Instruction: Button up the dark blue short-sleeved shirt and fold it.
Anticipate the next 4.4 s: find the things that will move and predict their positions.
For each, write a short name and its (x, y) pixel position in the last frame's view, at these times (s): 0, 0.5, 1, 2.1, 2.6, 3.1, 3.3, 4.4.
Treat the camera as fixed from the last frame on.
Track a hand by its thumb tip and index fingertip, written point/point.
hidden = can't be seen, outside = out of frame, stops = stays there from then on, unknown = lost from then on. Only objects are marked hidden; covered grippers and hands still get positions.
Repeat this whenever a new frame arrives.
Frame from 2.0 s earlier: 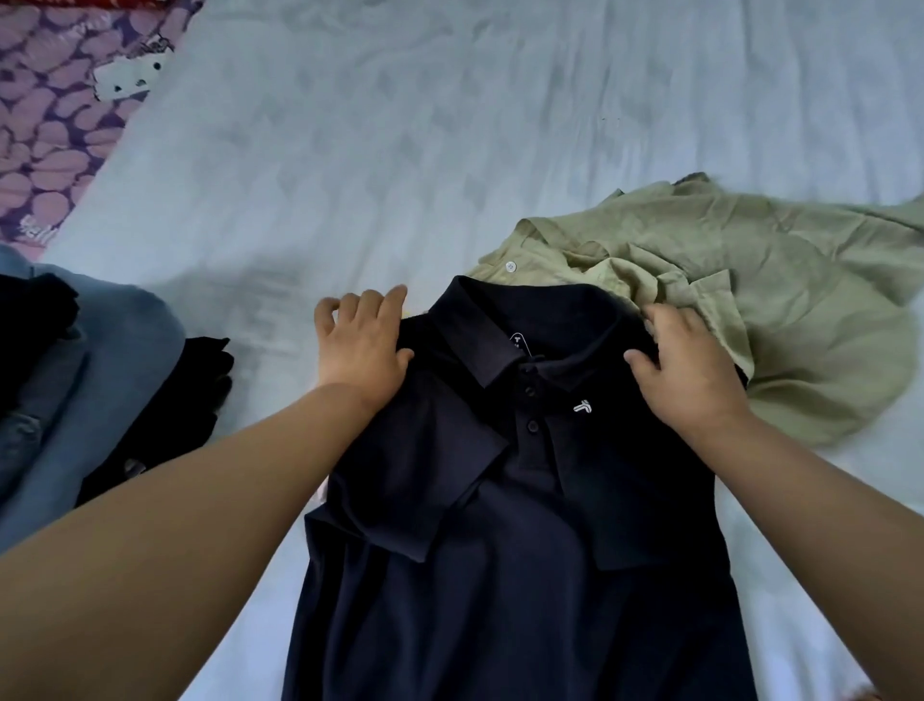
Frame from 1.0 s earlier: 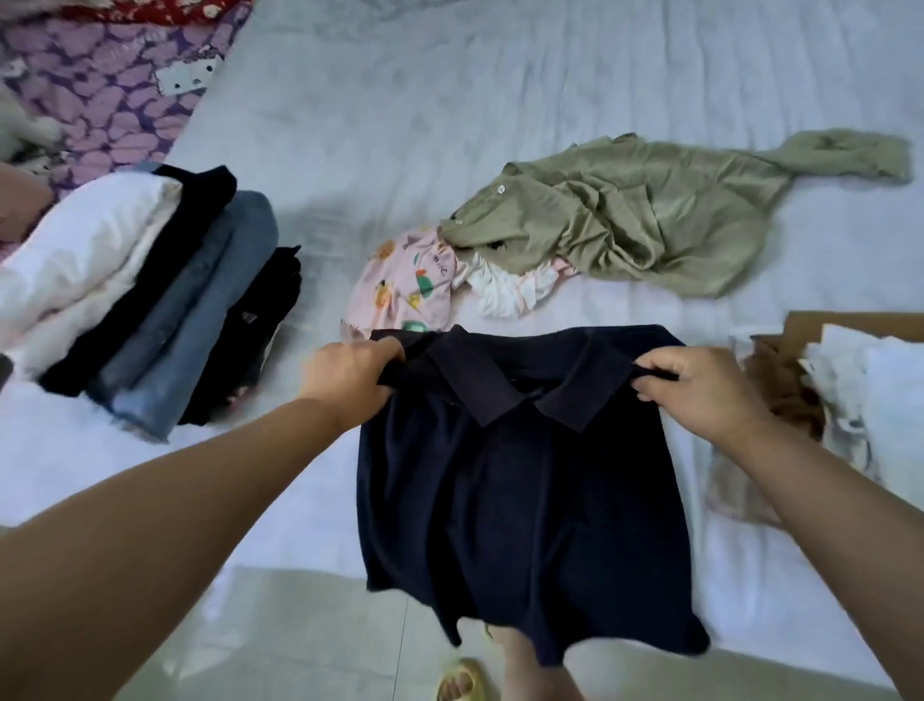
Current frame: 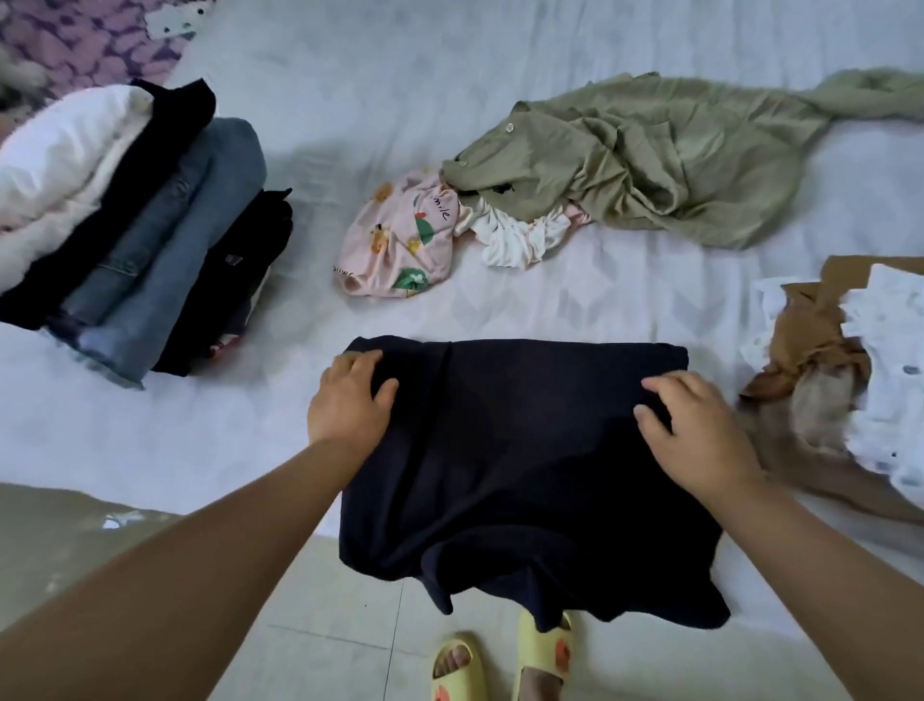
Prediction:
dark blue polo shirt: (523, 470) (533, 461) (531, 465) (532, 386) (533, 390) (528, 402) (533, 400) (419, 361)
left hand: (390, 374)/(376, 348) (352, 336)/(358, 342) (440, 376)/(421, 358) (504, 489)/(504, 470) (545, 504)/(545, 442) (556, 442)/(562, 354) (554, 444)/(562, 353) (313, 398)/(329, 376)
right hand: (642, 408)/(647, 385) (659, 350)/(658, 353) (633, 377)/(642, 374) (587, 476)/(602, 470) (577, 456)/(595, 477) (644, 398)/(700, 352) (645, 399)/(696, 337) (401, 379)/(410, 379)

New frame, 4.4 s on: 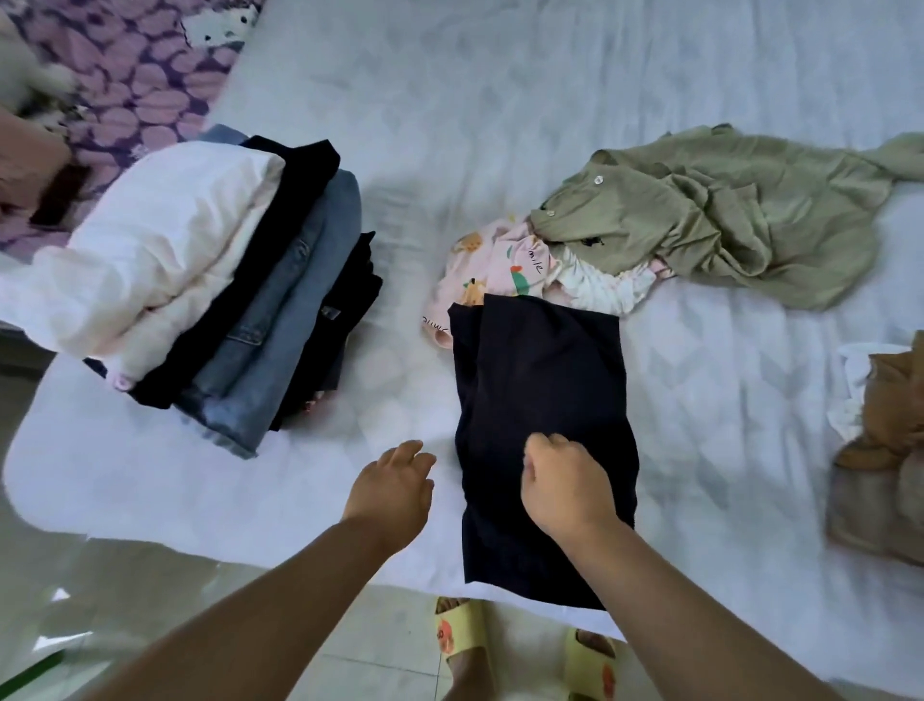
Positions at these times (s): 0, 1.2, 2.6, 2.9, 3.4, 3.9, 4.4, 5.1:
dark blue polo shirt: (541, 434) (535, 460) (533, 454) (535, 454) (602, 469) outside outside outside
left hand: (428, 466)/(435, 437) (459, 324)/(445, 306) (494, 433)/(452, 393) (495, 433)/(470, 369) (584, 469)/(600, 389) outside outside outside
right hand: (528, 453)/(530, 450) (562, 373)/(573, 347) (578, 441)/(615, 390) (580, 443)/(594, 370) (677, 480)/(678, 406) outside outside outside

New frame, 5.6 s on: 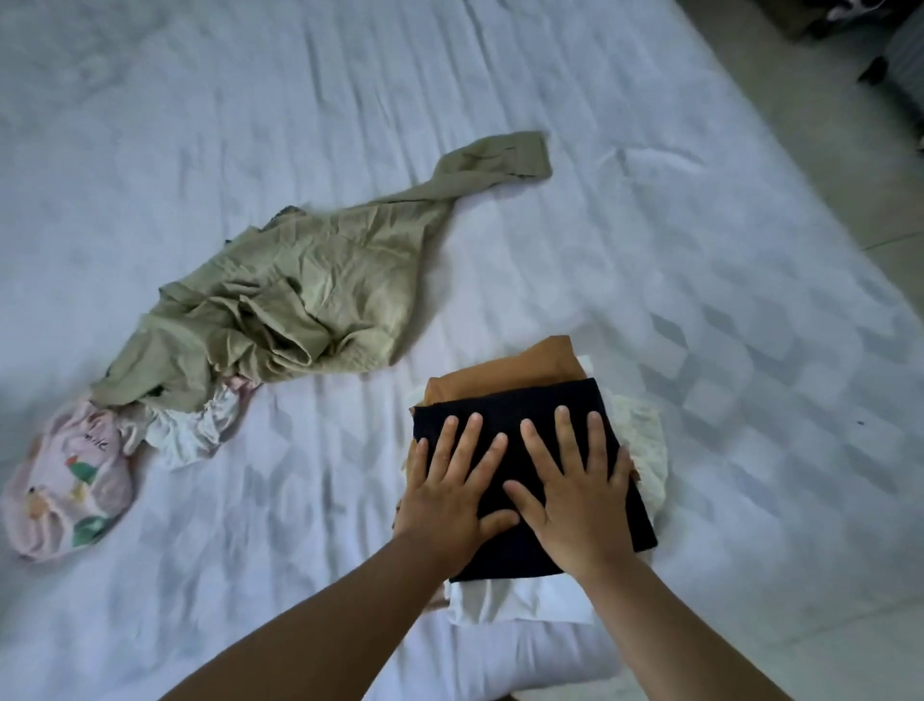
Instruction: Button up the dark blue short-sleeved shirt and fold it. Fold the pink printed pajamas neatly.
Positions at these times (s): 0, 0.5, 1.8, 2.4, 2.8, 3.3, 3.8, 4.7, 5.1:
pink printed pajamas: (72, 481) (72, 481) (72, 481) (80, 464) (65, 575) outside hidden hidden hidden
olive green shirt: (289, 296) (289, 296) (217, 325) (192, 356) (161, 368) hidden hidden hidden hidden
left hand: (515, 494)/(493, 427) (458, 463)/(471, 422) (198, 439)/(204, 422) (103, 462)/(85, 430) (68, 561)/(96, 541) outside unknown
right hand: (508, 466)/(528, 445) (499, 428)/(518, 398) (279, 411)/(284, 429) (216, 457)/(228, 463) (198, 528)/(197, 522) outside unknown

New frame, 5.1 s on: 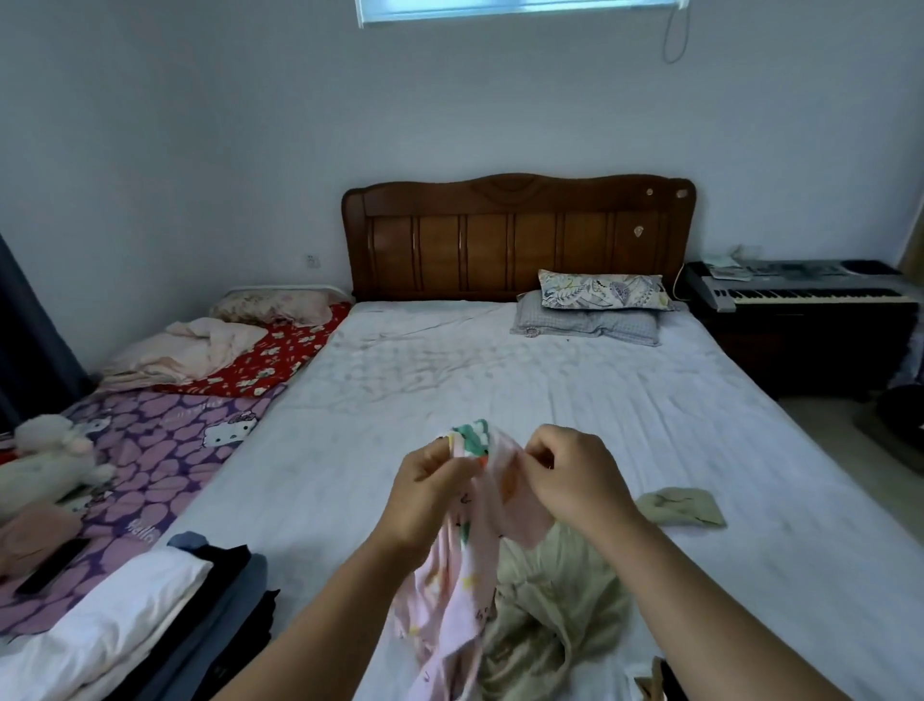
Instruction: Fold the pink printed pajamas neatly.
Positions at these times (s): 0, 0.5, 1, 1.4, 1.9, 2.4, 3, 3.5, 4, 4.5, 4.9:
pink printed pajamas: (465, 549) (475, 530) (458, 553) (471, 577) (527, 591) (518, 594) (499, 611) (495, 607) (517, 539) (542, 506) (565, 495)
left hand: (483, 463)/(475, 477) (450, 414)/(452, 433) (418, 442)/(425, 464) (480, 475)/(470, 455) (500, 494)/(530, 489) (512, 496)/(523, 516) (471, 510)/(488, 539) (515, 490)/(513, 536) (490, 418)/(528, 444) (549, 390)/(560, 439) (541, 372)/(564, 405)
right hand: (518, 444)/(534, 467) (530, 495)/(535, 489) (522, 498)/(525, 499) (522, 464)/(533, 490) (532, 489)/(543, 507) (564, 470)/(559, 475) (543, 481)/(544, 493) (533, 469)/(530, 481) (517, 435)/(535, 451) (553, 378)/(553, 401) (558, 388)/(572, 420)

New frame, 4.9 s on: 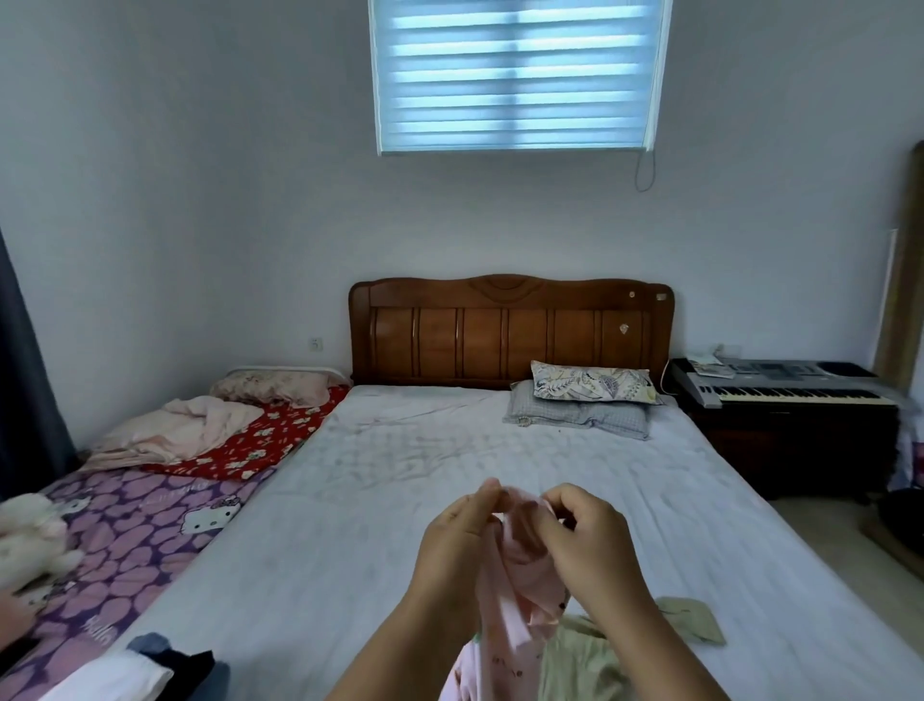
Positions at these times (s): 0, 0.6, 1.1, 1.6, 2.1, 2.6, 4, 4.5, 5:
pink printed pajamas: (513, 604) (538, 601) (530, 603) (496, 619) (474, 651) (469, 659) (537, 641) (542, 665) (536, 670)
left hand: (503, 483)/(525, 514) (542, 498)/(531, 564) (517, 529)/(517, 546) (476, 524)/(496, 563) (458, 522)/(475, 551) (439, 550)/(458, 555) (474, 622)/(462, 624) (434, 603)/(420, 613) (433, 585)/(457, 542)
right hand: (520, 497)/(532, 528) (551, 483)/(547, 490) (561, 506)/(556, 485) (573, 470)/(566, 487) (499, 559)/(503, 550) (528, 534)/(555, 542) (593, 513)/(585, 502) (602, 527)/(598, 523) (598, 524)/(593, 522)

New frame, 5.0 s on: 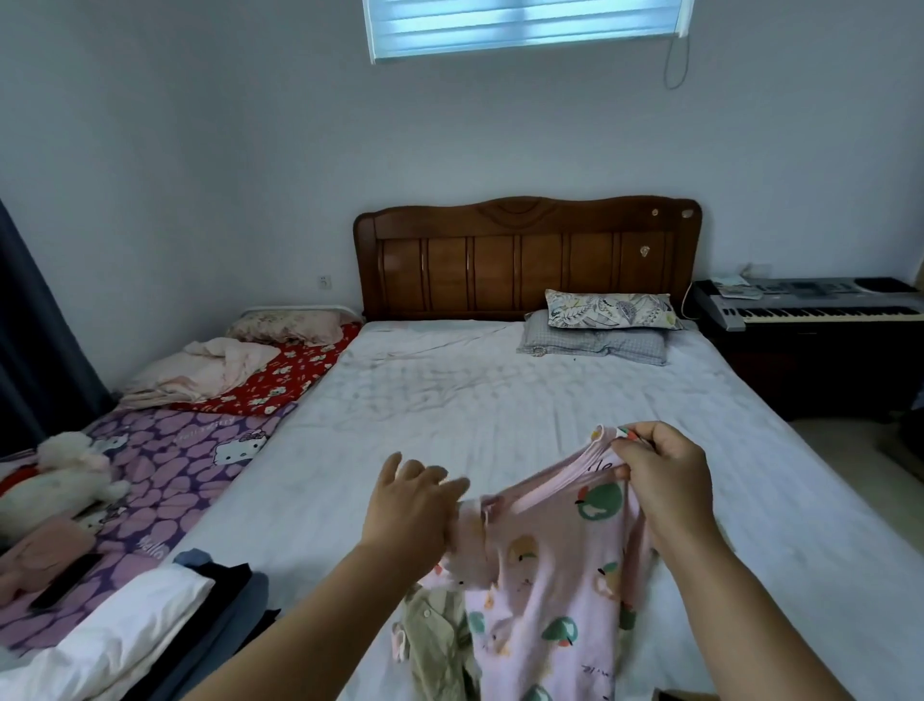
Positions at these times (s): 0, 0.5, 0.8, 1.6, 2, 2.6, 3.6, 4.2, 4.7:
pink printed pajamas: (549, 578) (536, 586) (530, 588) (487, 615) (477, 594) (463, 606) (507, 584) (498, 577) (479, 590)
left hand: (445, 503)/(468, 463) (440, 537)/(457, 506) (452, 494)/(448, 472) (495, 441)/(496, 419) (479, 440)/(479, 424) (452, 477)/(438, 489) (463, 516)/(467, 513) (469, 497)/(453, 510) (482, 471)/(468, 506)
right hand: (615, 441)/(609, 439) (619, 440)/(614, 437) (559, 450)/(571, 441) (457, 514)/(471, 535) (472, 477)/(488, 510) (439, 510)/(492, 511) (517, 493)/(538, 509) (531, 483)/(538, 487) (476, 485)/(484, 516)

